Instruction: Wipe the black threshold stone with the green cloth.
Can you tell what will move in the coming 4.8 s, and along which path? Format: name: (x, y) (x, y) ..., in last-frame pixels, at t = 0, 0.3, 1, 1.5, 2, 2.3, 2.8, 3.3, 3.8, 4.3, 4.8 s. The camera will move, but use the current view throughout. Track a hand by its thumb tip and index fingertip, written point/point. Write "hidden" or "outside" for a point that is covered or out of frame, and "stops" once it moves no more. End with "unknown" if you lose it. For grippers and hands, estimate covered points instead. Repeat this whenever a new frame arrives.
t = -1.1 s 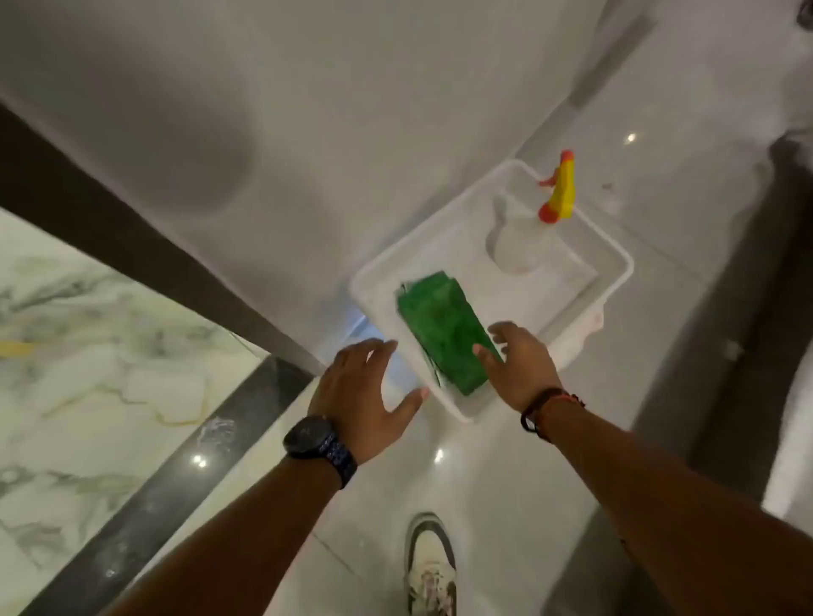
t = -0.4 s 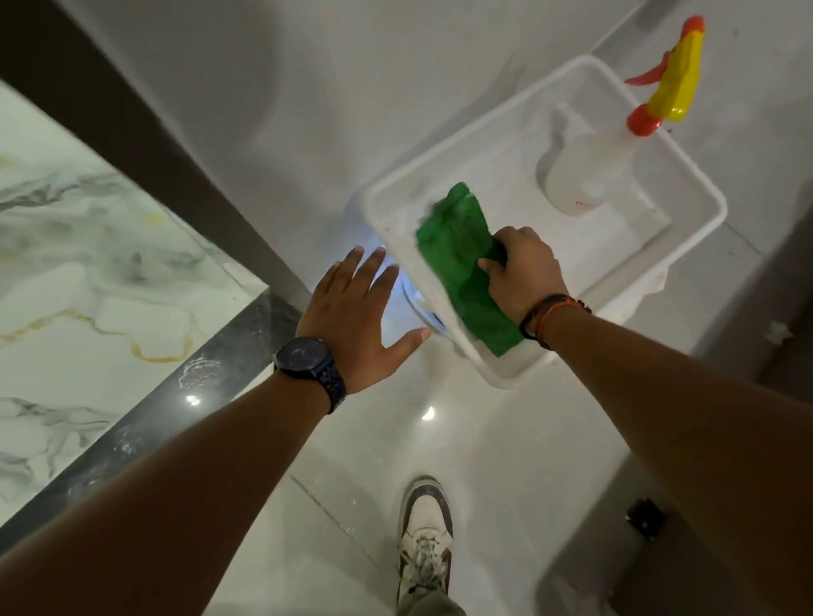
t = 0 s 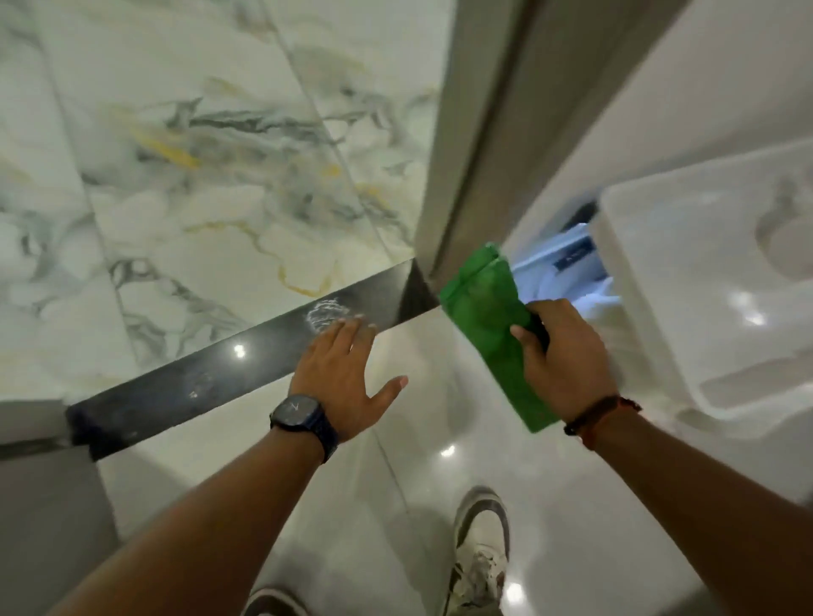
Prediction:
green cloth: (500, 335) (381, 354) (374, 301) (330, 334) (383, 306) (344, 315) (331, 355) (272, 343) (284, 358) (206, 389) (259, 350)
left hand: (403, 374)/(372, 322) (324, 405)/(290, 368) (302, 386)/(267, 366) (301, 387)/(267, 366) (301, 386)/(266, 366) (304, 388)/(265, 366) (223, 430)/(179, 424) (220, 431)/(177, 424) (199, 437)/(150, 436) (200, 437)/(147, 439) (189, 441)/(132, 448)
right hand: (518, 327)/(523, 324) (373, 338)/(377, 335) (355, 306)/(361, 282) (320, 354)/(309, 331) (365, 311)/(366, 287) (324, 324)/(319, 301) (328, 373)/(308, 357) (255, 357)/(241, 335) (283, 377)/(259, 364) (201, 407)/(171, 391) (245, 365)/(228, 346)

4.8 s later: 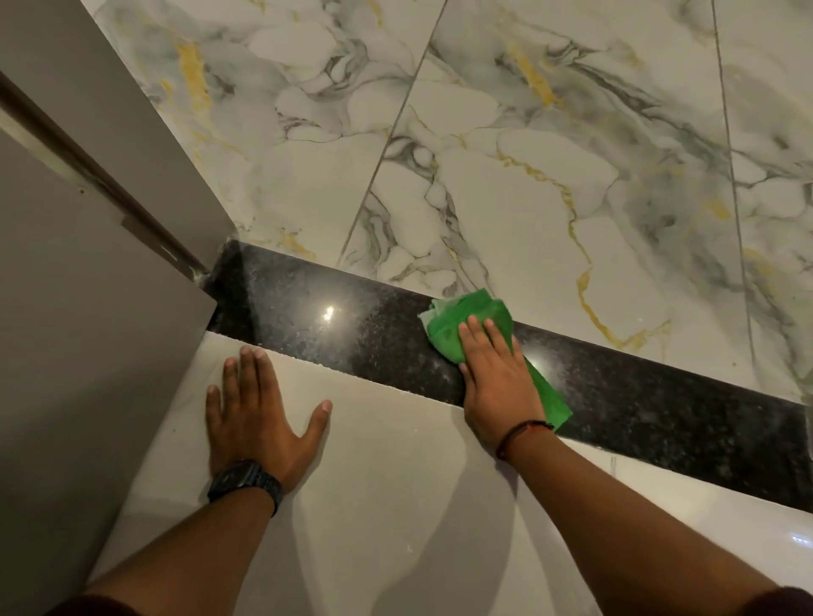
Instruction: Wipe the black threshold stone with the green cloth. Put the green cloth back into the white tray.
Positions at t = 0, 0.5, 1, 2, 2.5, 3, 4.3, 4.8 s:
green cloth: (494, 356) (364, 355) (364, 299) (382, 353) (497, 375) (664, 433) (711, 576) hidden
left hand: (325, 404)/(257, 352) (322, 410)/(258, 355) (326, 410)/(258, 352) (312, 404)/(244, 362) (354, 414)/(279, 374) (451, 448)/(382, 391) (690, 590)/(642, 470) unknown
right hand: (466, 362)/(465, 320) (354, 381)/(322, 341) (352, 314)/(335, 266) (378, 379)/(343, 337) (481, 396)/(465, 353) (635, 437)/(637, 391) (716, 554)/(737, 556) unknown

